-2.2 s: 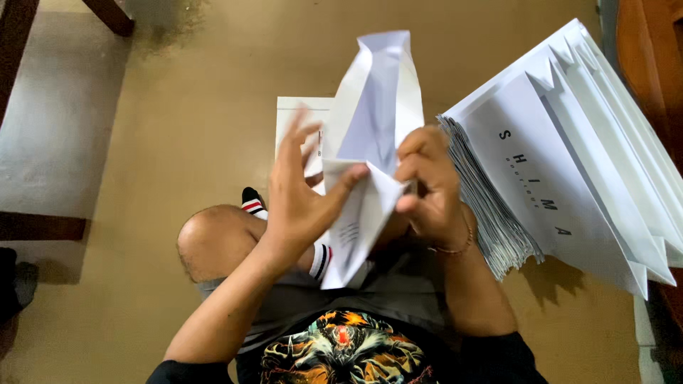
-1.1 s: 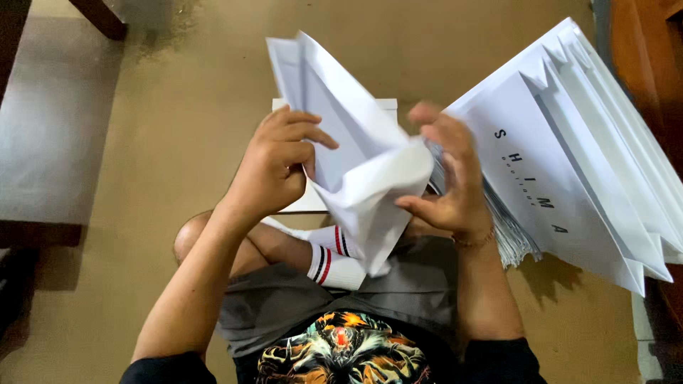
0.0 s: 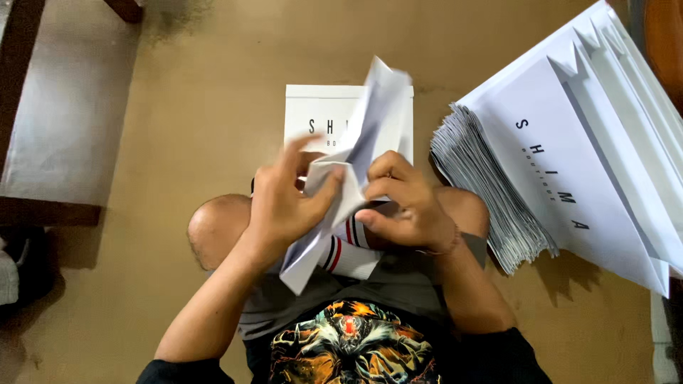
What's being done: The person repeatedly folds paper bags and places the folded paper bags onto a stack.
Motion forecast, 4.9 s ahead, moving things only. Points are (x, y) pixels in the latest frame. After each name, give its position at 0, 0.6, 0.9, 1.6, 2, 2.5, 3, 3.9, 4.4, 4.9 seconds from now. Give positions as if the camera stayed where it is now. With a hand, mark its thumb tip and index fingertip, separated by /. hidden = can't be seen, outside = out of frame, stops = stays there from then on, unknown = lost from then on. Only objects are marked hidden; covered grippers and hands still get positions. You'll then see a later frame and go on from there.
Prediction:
white SHIMA paper bag: (347, 171) (384, 205) (423, 179) (583, 161) (570, 163) (550, 174) (539, 176) stops
white SHIMA paper bag: (331, 128) (331, 128) (331, 128) (331, 128) (331, 128) (370, 142) (369, 130) (271, 175) hidden (321, 184)
left hand: (340, 173)/(321, 138) (187, 204)/(159, 201) (224, 148)/(183, 145) (470, 146)/(472, 84) (338, 152)/(334, 140) (306, 167)/(279, 157) (279, 155)/(271, 151) (296, 144)/(310, 136) (290, 148)/(292, 150) (310, 207)/(306, 185)
right hand: (359, 215)/(366, 200) (493, 177)/(524, 185) (418, 240)/(428, 240) (523, 196)/(517, 194) (504, 184)/(509, 183) (481, 188)/(499, 177) (404, 119)/(420, 70) (391, 156)/(379, 142) (381, 171)/(372, 168) (392, 189)/(402, 178)

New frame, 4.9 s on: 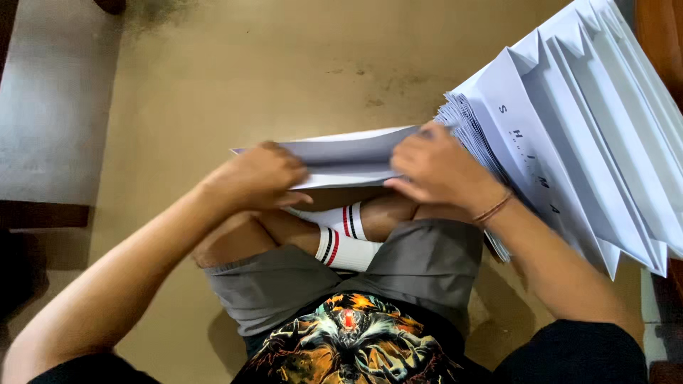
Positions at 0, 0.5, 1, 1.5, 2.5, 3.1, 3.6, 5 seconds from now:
white SHIMA paper bag: (341, 162) (345, 144) (343, 139) (333, 127) (363, 133) (366, 111) (391, 130) (353, 135)
left hand: (305, 200)/(300, 178) (255, 157)/(267, 145) (291, 173)/(284, 159) (308, 161)/(305, 163) (321, 171)/(336, 153) (368, 150)/(321, 149) (334, 150)/(342, 144) (341, 190)/(331, 182)
right hand: (389, 179)/(399, 167) (448, 143)/(438, 139) (403, 157)/(390, 138) (353, 153)/(357, 154) (416, 179)/(405, 163) (373, 157)/(413, 160) (386, 146)/(411, 147) (356, 188)/(366, 162)

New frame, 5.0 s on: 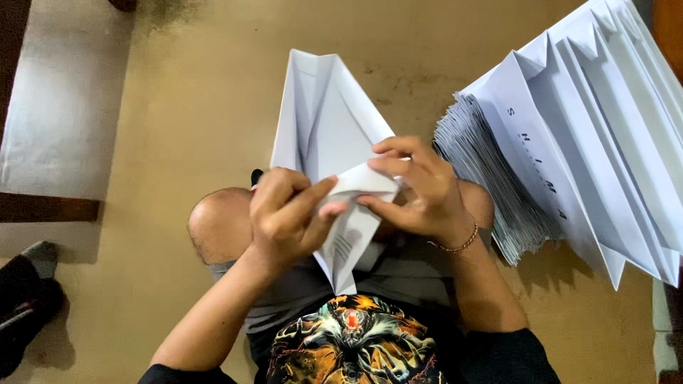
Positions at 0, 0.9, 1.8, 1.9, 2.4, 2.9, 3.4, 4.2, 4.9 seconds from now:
white SHIMA paper bag: (336, 165) (345, 183) (369, 169) (396, 183) (528, 177) (546, 162) (554, 167) (484, 200) (484, 200)
left hand: (342, 198)/(332, 188) (310, 196)/(311, 173) (235, 204)/(231, 201) (267, 261)/(260, 236) (433, 108)/(408, 35) (420, 182)/(426, 164) (404, 224)/(409, 214) (396, 263)/(398, 245) (384, 259)/(379, 245)
right hand: (357, 194)/(368, 169) (347, 206)/(338, 175) (356, 240)/(362, 217) (346, 230)/(349, 210) (500, 190)/(497, 181) (490, 190)/(506, 177) (483, 171)/(502, 169) (532, 300)/(590, 296) (361, 221)/(361, 215)

